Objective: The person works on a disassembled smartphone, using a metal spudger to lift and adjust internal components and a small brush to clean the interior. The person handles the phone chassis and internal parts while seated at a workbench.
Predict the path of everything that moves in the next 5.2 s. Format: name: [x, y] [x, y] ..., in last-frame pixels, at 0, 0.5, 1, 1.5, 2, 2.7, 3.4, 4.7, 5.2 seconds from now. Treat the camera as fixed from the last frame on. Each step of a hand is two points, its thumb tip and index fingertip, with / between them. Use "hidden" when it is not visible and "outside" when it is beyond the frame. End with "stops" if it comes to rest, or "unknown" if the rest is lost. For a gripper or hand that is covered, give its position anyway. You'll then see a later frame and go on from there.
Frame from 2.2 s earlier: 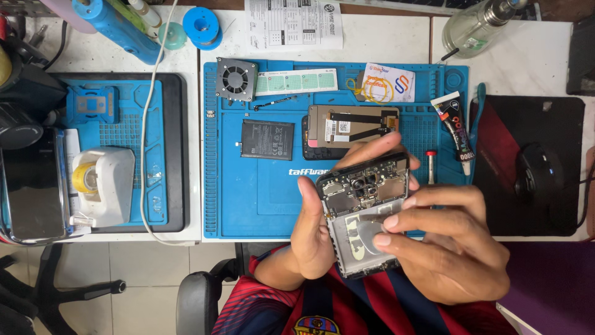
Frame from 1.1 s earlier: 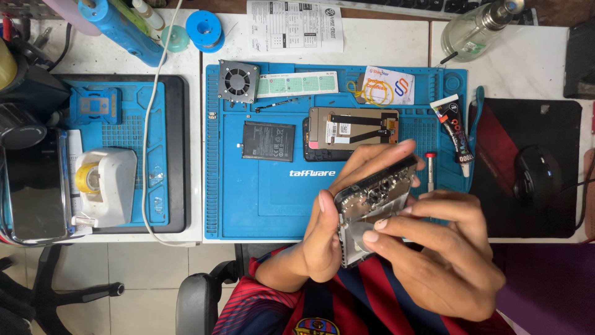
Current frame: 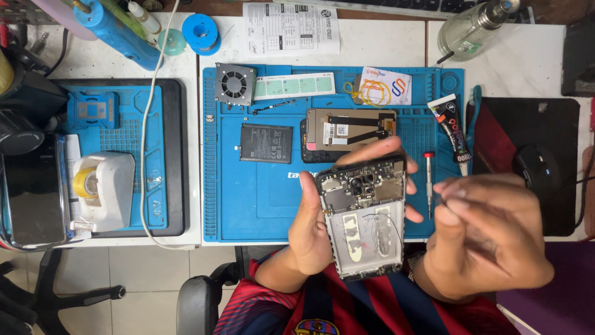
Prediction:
opened smartphone chassis: [363, 217] [370, 219] [374, 219] [385, 226] [382, 219] [376, 222] [375, 231] [374, 226] [376, 226]
thin flat metal pry tool: [442, 201] [439, 201] [434, 203] [426, 203] [430, 195] [451, 203] [429, 183] [414, 182] [417, 179]
left hand: [296, 168]/[392, 145] [302, 172]/[399, 155] [308, 193]/[405, 165] [338, 242]/[409, 180] [327, 229]/[402, 168] [310, 176]/[403, 159] [306, 187]/[399, 160] [317, 189]/[406, 159] [320, 189]/[411, 159]
right hand: [443, 201]/[459, 195] [434, 198]/[456, 187] [427, 200]/[451, 194] [420, 199]/[439, 204] [422, 193]/[440, 188] [447, 197]/[461, 201] [427, 168]/[435, 167] [423, 192]/[417, 175] [420, 184]/[422, 173]

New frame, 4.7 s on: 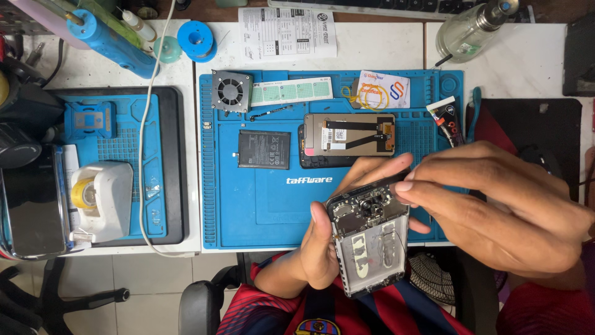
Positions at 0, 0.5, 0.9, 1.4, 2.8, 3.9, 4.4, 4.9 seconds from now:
opened smartphone chassis: [369, 234] [371, 234] [374, 229] [377, 236] [371, 236] [370, 214] [369, 201] [360, 195]
thin flat metal pry tool: [408, 189] [411, 185] [418, 189] [427, 190] [391, 237] [374, 235] [366, 233] [357, 230]
left hand: [309, 200]/[400, 164] [313, 199]/[405, 164] [317, 197]/[406, 161] [313, 192]/[419, 167] [299, 192]/[400, 168] [319, 214]/[398, 155] [325, 221]/[384, 154] [330, 220]/[365, 152]
right hand: [417, 198]/[410, 182] [414, 190]/[415, 180] [414, 191]/[422, 188] [438, 187]/[446, 181] [400, 249]/[407, 239] [368, 230]/[389, 225] [361, 235]/[382, 230] [345, 231]/[363, 232]

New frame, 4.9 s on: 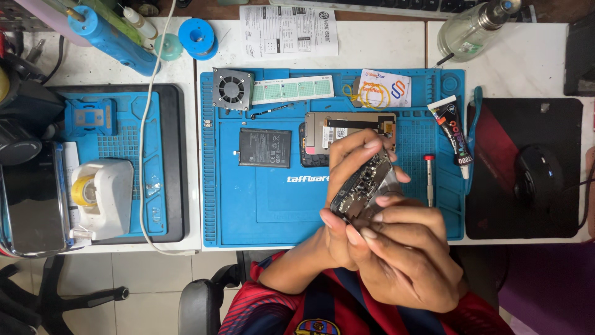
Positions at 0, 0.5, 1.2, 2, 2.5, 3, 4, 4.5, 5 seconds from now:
opened smartphone chassis: [365, 191] [367, 191] [372, 214] [371, 222] [373, 222] stops
thin flat metal pry tool: [361, 226] [358, 230] [430, 196] [419, 209] [420, 206] [424, 209] [417, 208] [421, 202] [427, 208]
left hand: [335, 215]/[372, 147] [329, 217]/[372, 148] [298, 203]/[375, 163] [304, 228]/[381, 182] [312, 251]/[381, 189] [312, 247]/[383, 190] [325, 263]/[388, 192] [323, 256]/[387, 190] [319, 250]/[386, 192]
right hand: [349, 227]/[367, 228] [349, 228]/[366, 229] [424, 195]/[451, 200] [409, 204]/[433, 212] [403, 201]/[428, 204] [416, 200]/[435, 198] [411, 202]/[429, 203] [410, 198]/[432, 196] [419, 201]/[438, 196]

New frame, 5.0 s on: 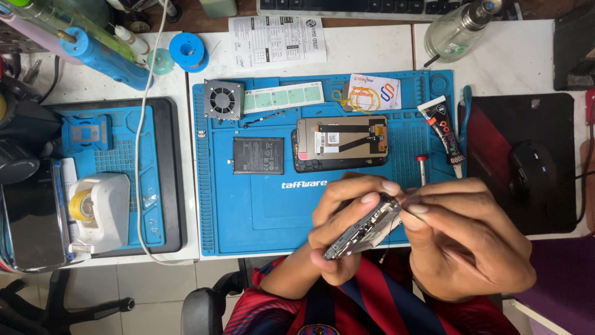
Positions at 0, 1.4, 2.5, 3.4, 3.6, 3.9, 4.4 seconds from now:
thin flat metal pry tool: [412, 211] [404, 216] [412, 205] [415, 200] [422, 202] [440, 205] [445, 203]
left hand: [309, 257]/[372, 197] [318, 264]/[374, 200] [312, 252]/[373, 191] [310, 248]/[376, 193] [307, 240]/[372, 183] [292, 213]/[373, 178] [293, 205]/[377, 175]
right hand: [404, 205]/[422, 199] [399, 206]/[415, 212] [404, 196]/[418, 184] [407, 197]/[422, 182] [411, 194]/[428, 183] [436, 201]/[448, 192] [440, 196]/[451, 192]

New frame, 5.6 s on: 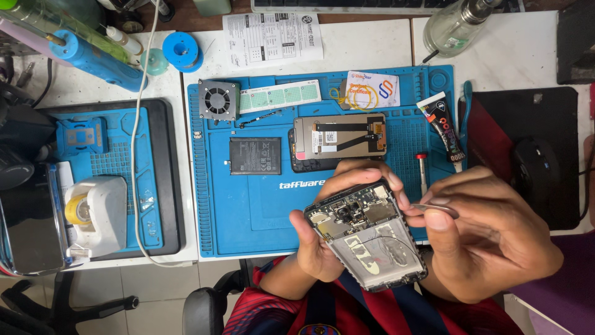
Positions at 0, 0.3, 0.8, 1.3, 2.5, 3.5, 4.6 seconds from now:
opened smartphone chassis: [366, 234] [365, 232] [364, 232] [366, 231] [381, 250] [386, 256] [378, 258]
thin flat metal pry tool: [436, 209] [427, 210] [431, 206] [429, 203] [487, 238] [495, 255] [484, 254]
left hand: [287, 212]/[374, 181] [288, 216]/[376, 184] [287, 212]/[373, 178] [287, 219]/[371, 169] [323, 167]/[436, 175] [326, 185]/[436, 201] [319, 178]/[436, 190]
right hand: [429, 206]/[445, 196] [420, 203]/[438, 198] [424, 202]/[441, 195] [424, 197]/[440, 193] [493, 240]/[494, 225] [502, 261]/[504, 240] [489, 262]/[489, 241]

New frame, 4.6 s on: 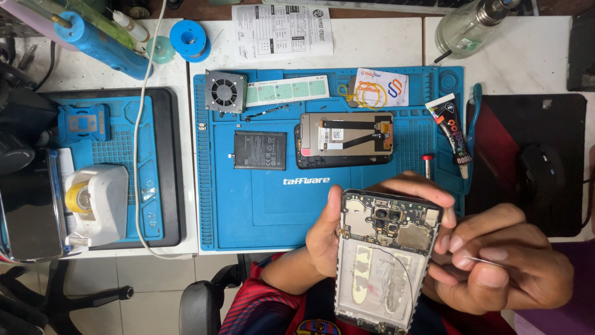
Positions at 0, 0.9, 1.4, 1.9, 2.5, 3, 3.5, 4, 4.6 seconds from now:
opened smartphone chassis: [383, 262] [384, 258] [381, 253] [379, 255] [377, 241] [389, 245] [385, 235] [389, 194] [420, 216]
thin flat metal pry tool: [489, 262] [483, 250] [476, 241] [470, 235] [478, 218] [468, 211] [461, 167] [426, 128] hidden
left hand: [327, 178]/[444, 196] [328, 181]/[434, 192] [324, 185]/[431, 179] [322, 188]/[428, 182] [392, 305]/[382, 175] [395, 245]/[369, 151] [321, 211]/[360, 178] [396, 204]/[380, 170] [440, 251]/[410, 187]
right hand: [495, 270]/[495, 249] [491, 259]/[485, 238] [483, 246]/[480, 228] [471, 238]/[472, 223] [479, 215]/[482, 209] [470, 207]/[471, 200] [467, 170]/[461, 170] [428, 130]/[426, 138] [435, 114]/[419, 123]

